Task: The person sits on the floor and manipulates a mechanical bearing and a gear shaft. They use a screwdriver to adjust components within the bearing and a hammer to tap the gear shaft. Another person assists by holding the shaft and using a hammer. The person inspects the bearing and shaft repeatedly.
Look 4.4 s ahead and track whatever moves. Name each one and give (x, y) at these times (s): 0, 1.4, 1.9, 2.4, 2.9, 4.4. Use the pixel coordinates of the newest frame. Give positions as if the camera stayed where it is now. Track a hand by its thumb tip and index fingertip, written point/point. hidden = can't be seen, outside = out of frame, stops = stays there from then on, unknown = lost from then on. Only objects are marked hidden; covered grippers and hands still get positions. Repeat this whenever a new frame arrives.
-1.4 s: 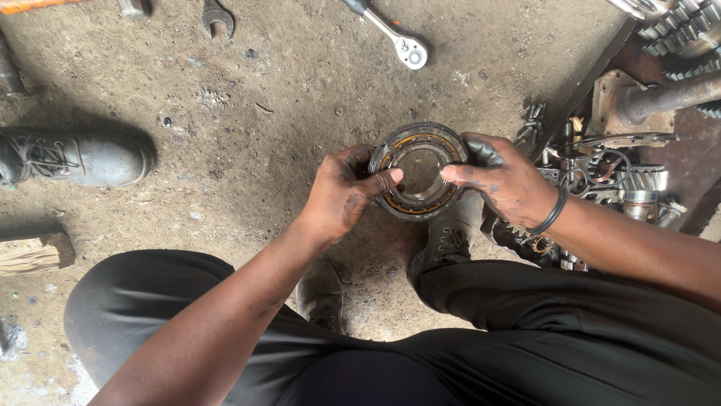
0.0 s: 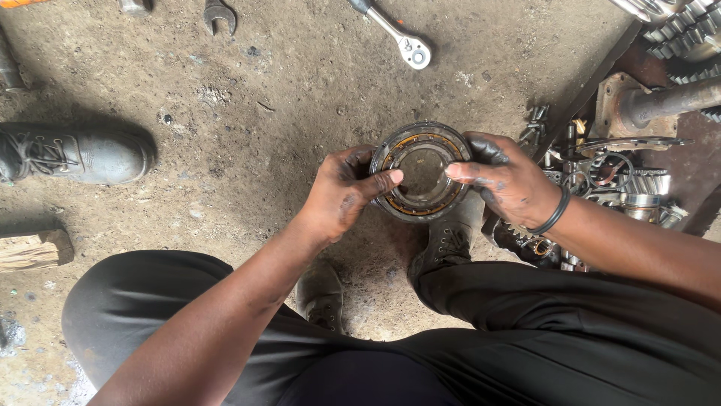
round metal roller bearing: (420, 170) (656, 198) (652, 219) stops
left hand: (399, 176)/(395, 167) (393, 207)/(384, 199) (396, 198)/(385, 195) (378, 189)/(370, 176) (299, 271)/(303, 255) unknown
right hand: (458, 169)/(456, 145) (605, 215)/(608, 216) (687, 182)/(697, 189) (506, 94)/(525, 72) (370, 207)/(392, 180) (495, 307)/(479, 297)

